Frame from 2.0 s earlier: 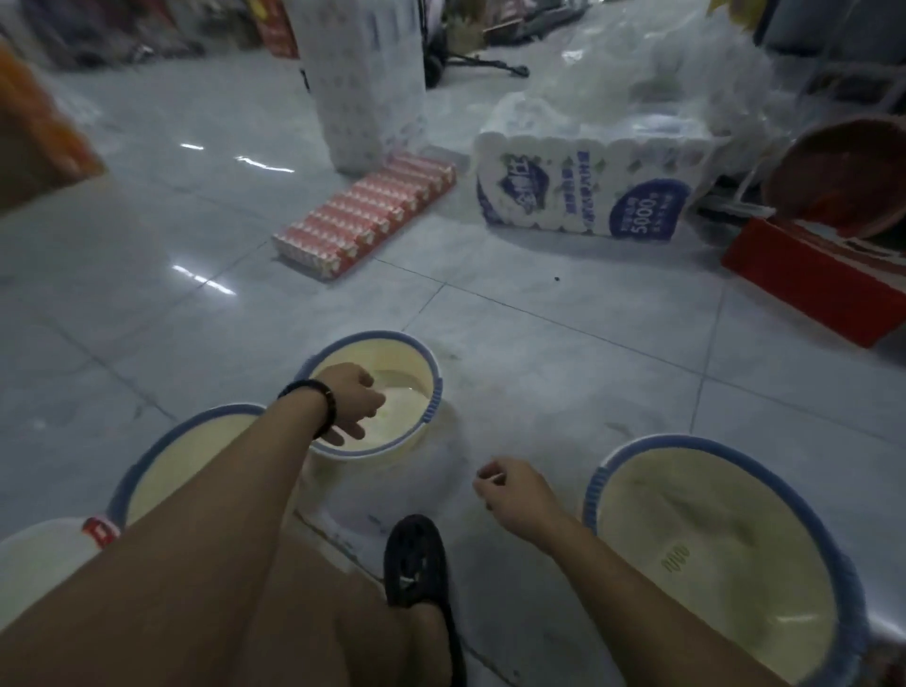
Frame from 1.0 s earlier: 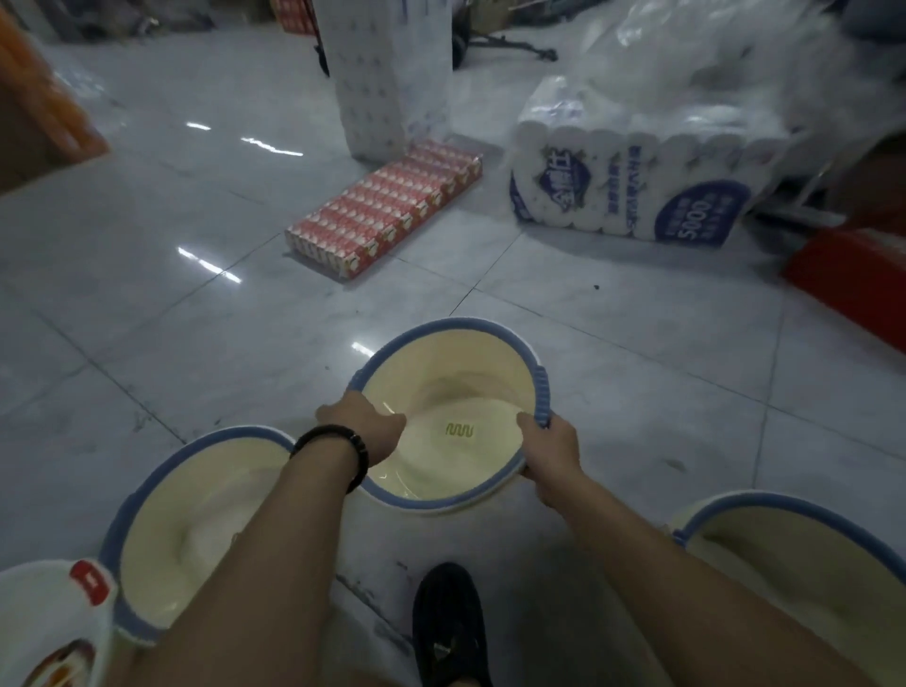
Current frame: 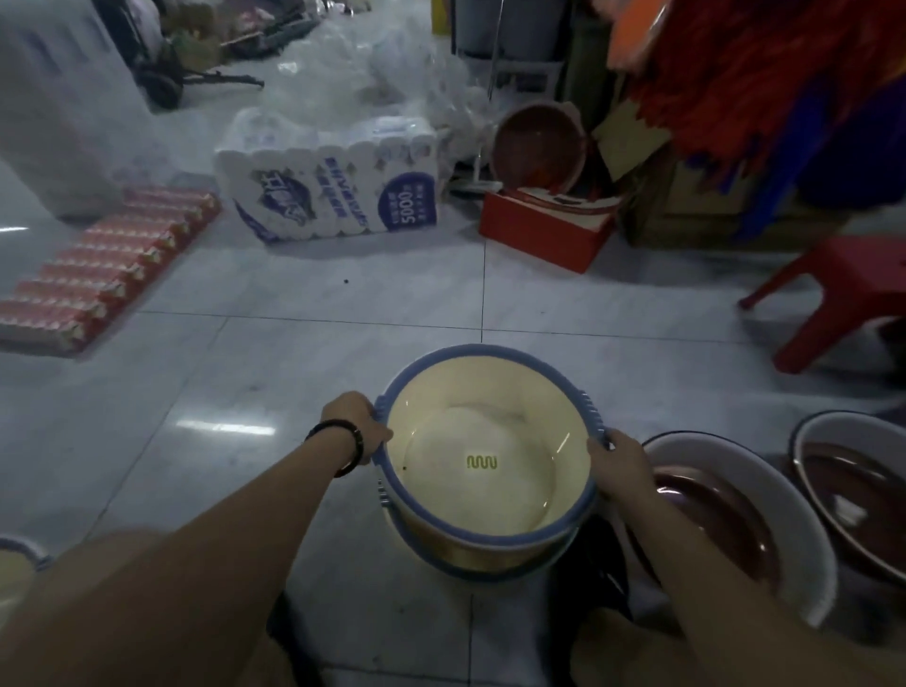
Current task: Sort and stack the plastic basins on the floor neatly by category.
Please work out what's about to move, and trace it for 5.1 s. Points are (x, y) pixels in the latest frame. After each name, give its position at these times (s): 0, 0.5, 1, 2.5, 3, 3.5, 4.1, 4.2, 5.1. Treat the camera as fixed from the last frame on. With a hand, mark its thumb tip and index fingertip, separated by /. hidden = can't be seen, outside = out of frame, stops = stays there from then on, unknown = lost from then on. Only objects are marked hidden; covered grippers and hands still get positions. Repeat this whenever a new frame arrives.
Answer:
cream basin with blue rim: (486, 446) (490, 472) (446, 480) (446, 480) (446, 480) (446, 480) (446, 480) hidden hidden
cream basin with blue rim: hidden hidden hidden outside outside (325, 357) (482, 460) (480, 466) (423, 487)
left hand: (390, 431)/(376, 428) (388, 478)/(383, 469) (350, 434)/(338, 428) outside outside (199, 354)/(211, 359) (388, 479)/(375, 471) (389, 486)/(377, 473) (50, 489)/(60, 480)
right hand: (591, 441)/(588, 442) (584, 489)/(578, 490) (466, 407)/(465, 394) outside (114, 495)/(149, 478) (480, 335)/(487, 324) (577, 446)/(577, 444) (577, 460)/(576, 460) (216, 492)/(224, 495)

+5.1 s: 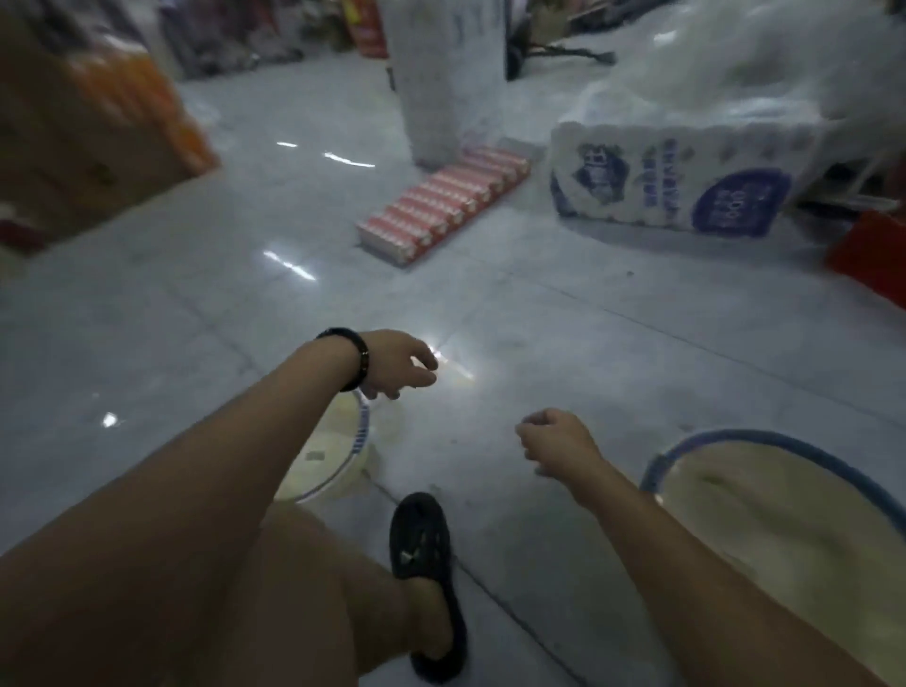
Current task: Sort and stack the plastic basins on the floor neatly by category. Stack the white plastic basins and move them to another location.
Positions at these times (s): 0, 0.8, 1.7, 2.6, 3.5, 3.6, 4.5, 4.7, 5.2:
cream basin with blue rim: (324, 448) (289, 433) (526, 359) (806, 548) (786, 570) (786, 570) hidden hidden hidden
left hand: (434, 376)/(431, 370) (249, 387)/(248, 390) (429, 332)/(418, 323) (677, 460)/(663, 441) (697, 437)/(660, 420) (662, 409)/(635, 393) outside outside outside
right hand: (517, 432)/(519, 437) (331, 436)/(348, 442) (638, 367)/(630, 365) outside (807, 463)/(811, 459) (727, 427)/(727, 413) outside outside outside

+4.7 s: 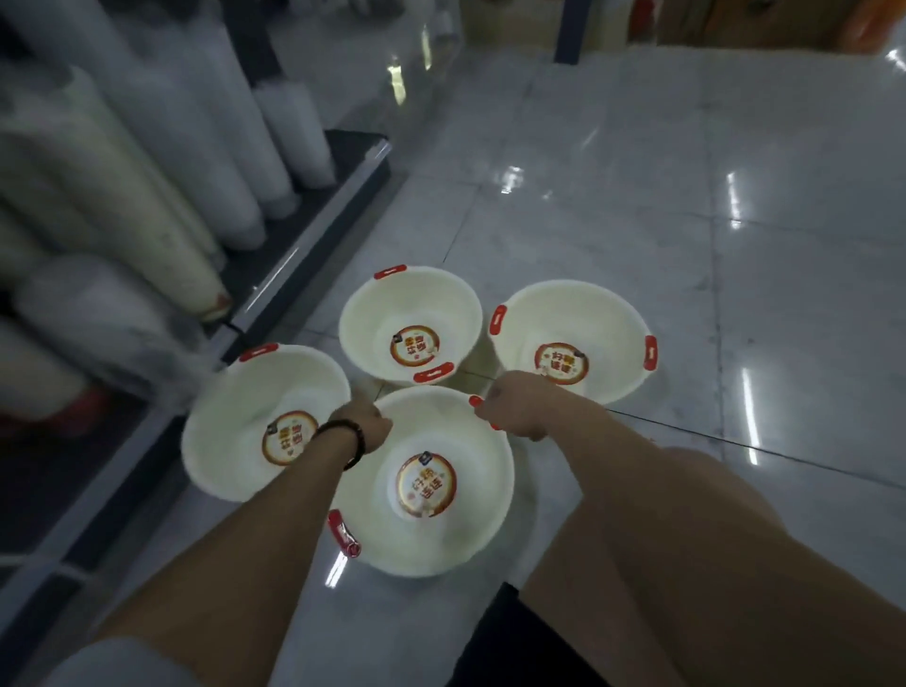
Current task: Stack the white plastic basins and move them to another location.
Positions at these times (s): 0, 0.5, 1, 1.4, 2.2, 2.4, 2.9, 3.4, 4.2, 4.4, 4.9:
white basin with red handles: (422, 482) (432, 474) (461, 449) (598, 267) (575, 311) (576, 337) (574, 393) (574, 424) stops
white basin with red handles: (411, 324) (411, 324) (411, 324) (411, 324) (411, 324) (411, 324) (411, 324) (411, 324) (411, 325) (402, 329) (486, 267)
left hand: (387, 425)/(377, 425) (388, 538)/(372, 542) (362, 458)/(356, 442) (464, 271)/(448, 255) (514, 326)/(494, 320) (517, 343)/(497, 332) (518, 419)/(495, 388) (495, 424)/(476, 421) (413, 339)/(393, 343) (415, 344)/(408, 367) (422, 323)/(396, 313)
right hand: (488, 411)/(501, 415) (485, 431)/(494, 428) (605, 353)/(611, 357) (750, 319)/(762, 329) (632, 338)/(636, 342) (640, 367)/(634, 377) (632, 449)/(628, 444) (611, 401)/(627, 399) (427, 348)/(420, 357) (424, 349)/(419, 354) (559, 326)/(560, 334)

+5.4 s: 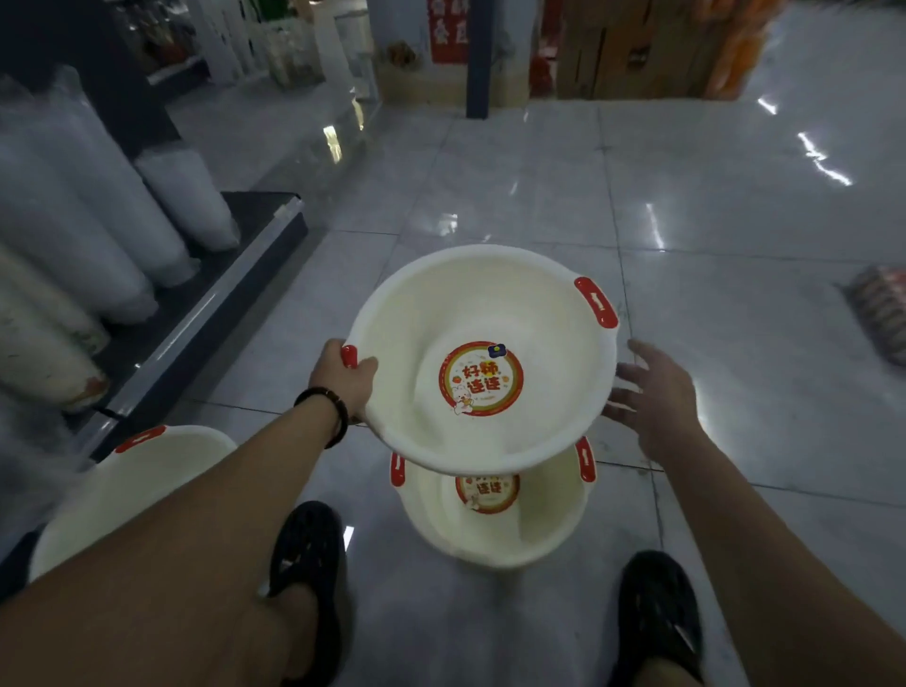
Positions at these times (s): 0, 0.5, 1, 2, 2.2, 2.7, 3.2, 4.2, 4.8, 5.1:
white basin with red handles: (481, 360) (499, 461) (498, 477) (490, 476) (490, 476) (490, 476) (490, 476) (490, 476) hidden hidden
white basin with red handles: (125, 489) (125, 489) (125, 489) (125, 489) (125, 489) (145, 493) (282, 323) (508, 440) (501, 467) (503, 467)
left hand: (372, 361)/(359, 351) (423, 453)/(398, 428) (414, 474)/(409, 440) (166, 431)/(174, 418) (144, 452)/(150, 440) (122, 442)/(116, 441) (251, 384)/(224, 412) (410, 424)/(392, 403) (413, 460)/(406, 448) (413, 458)/(408, 443)
right hand: (632, 347)/(625, 346) (586, 449)/(612, 434) (580, 467)/(597, 455) (242, 516)/(244, 525) (219, 522)/(240, 529) (212, 472)/(216, 480) (362, 349)/(375, 346) (603, 414)/(619, 410) (597, 457)/(596, 439) (598, 461)/(599, 444)

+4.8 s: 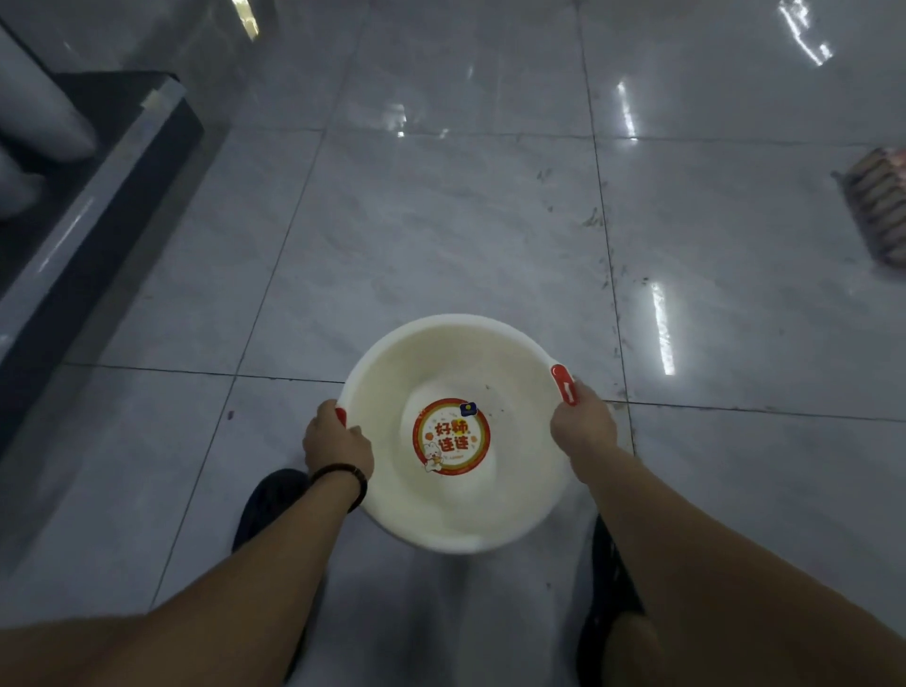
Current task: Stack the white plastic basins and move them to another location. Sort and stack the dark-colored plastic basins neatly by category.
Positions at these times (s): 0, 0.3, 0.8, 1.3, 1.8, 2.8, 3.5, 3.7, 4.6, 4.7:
white basin with red handles: (457, 432) (460, 431) (459, 433) (419, 565) hidden hidden hidden hidden hidden hidden
left hand: (352, 428)/(343, 414) (353, 424)/(346, 405) (373, 427)/(338, 405) outside unknown
right hand: (572, 410)/(571, 384) (574, 414)/(574, 391) (555, 414)/(575, 395) outside unknown

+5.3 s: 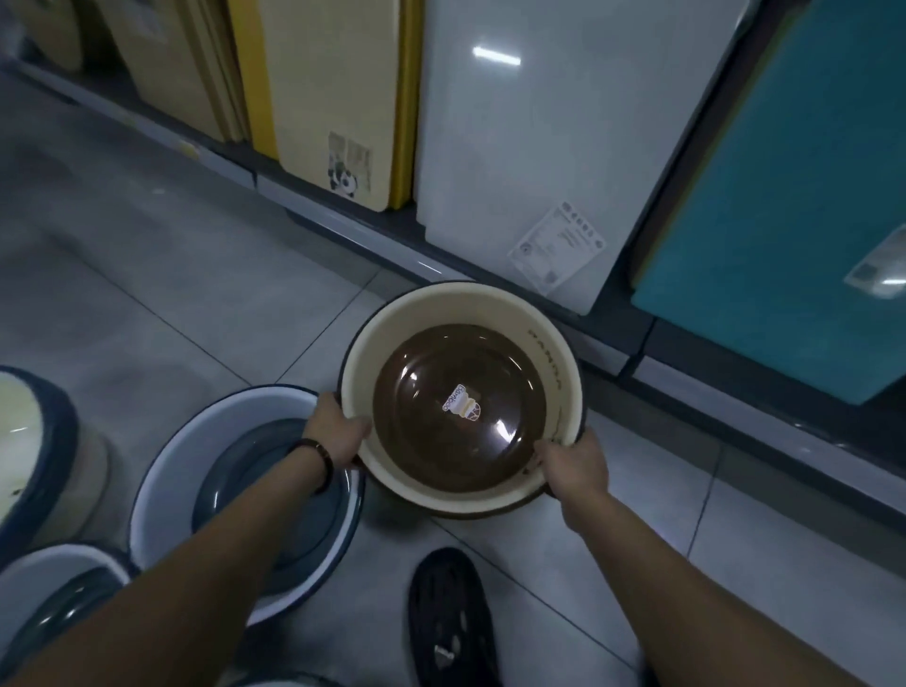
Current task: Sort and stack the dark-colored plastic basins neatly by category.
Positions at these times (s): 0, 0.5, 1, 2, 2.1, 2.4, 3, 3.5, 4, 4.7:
brown and beige basin: (462, 397) (506, 445) (571, 510) (584, 507) (584, 507) (584, 507) (584, 507) (584, 507) hidden hidden
blue-gray basin with dark bottom: (243, 499) (243, 499) (243, 499) (243, 499) (253, 498) (258, 499) (355, 452) (581, 493) (582, 505) (579, 513)
left hand: (366, 423)/(351, 404) (414, 464)/(398, 441) (468, 535)/(452, 500) (308, 538)/(293, 520) (272, 554)/(243, 544) (210, 598)/(210, 604) (205, 513)/(214, 499) (447, 484)/(435, 449) (462, 488)/(463, 465) (465, 522)/(435, 473)
right hand: (541, 446)/(555, 438) (588, 503)/(603, 492) (671, 576)/(709, 554) (428, 506)/(425, 512) (369, 530)/(368, 534) (318, 543)/(320, 537) (464, 473)/(461, 464) (723, 573)/(738, 536) (697, 596)/(716, 565) (685, 580)/(716, 563)

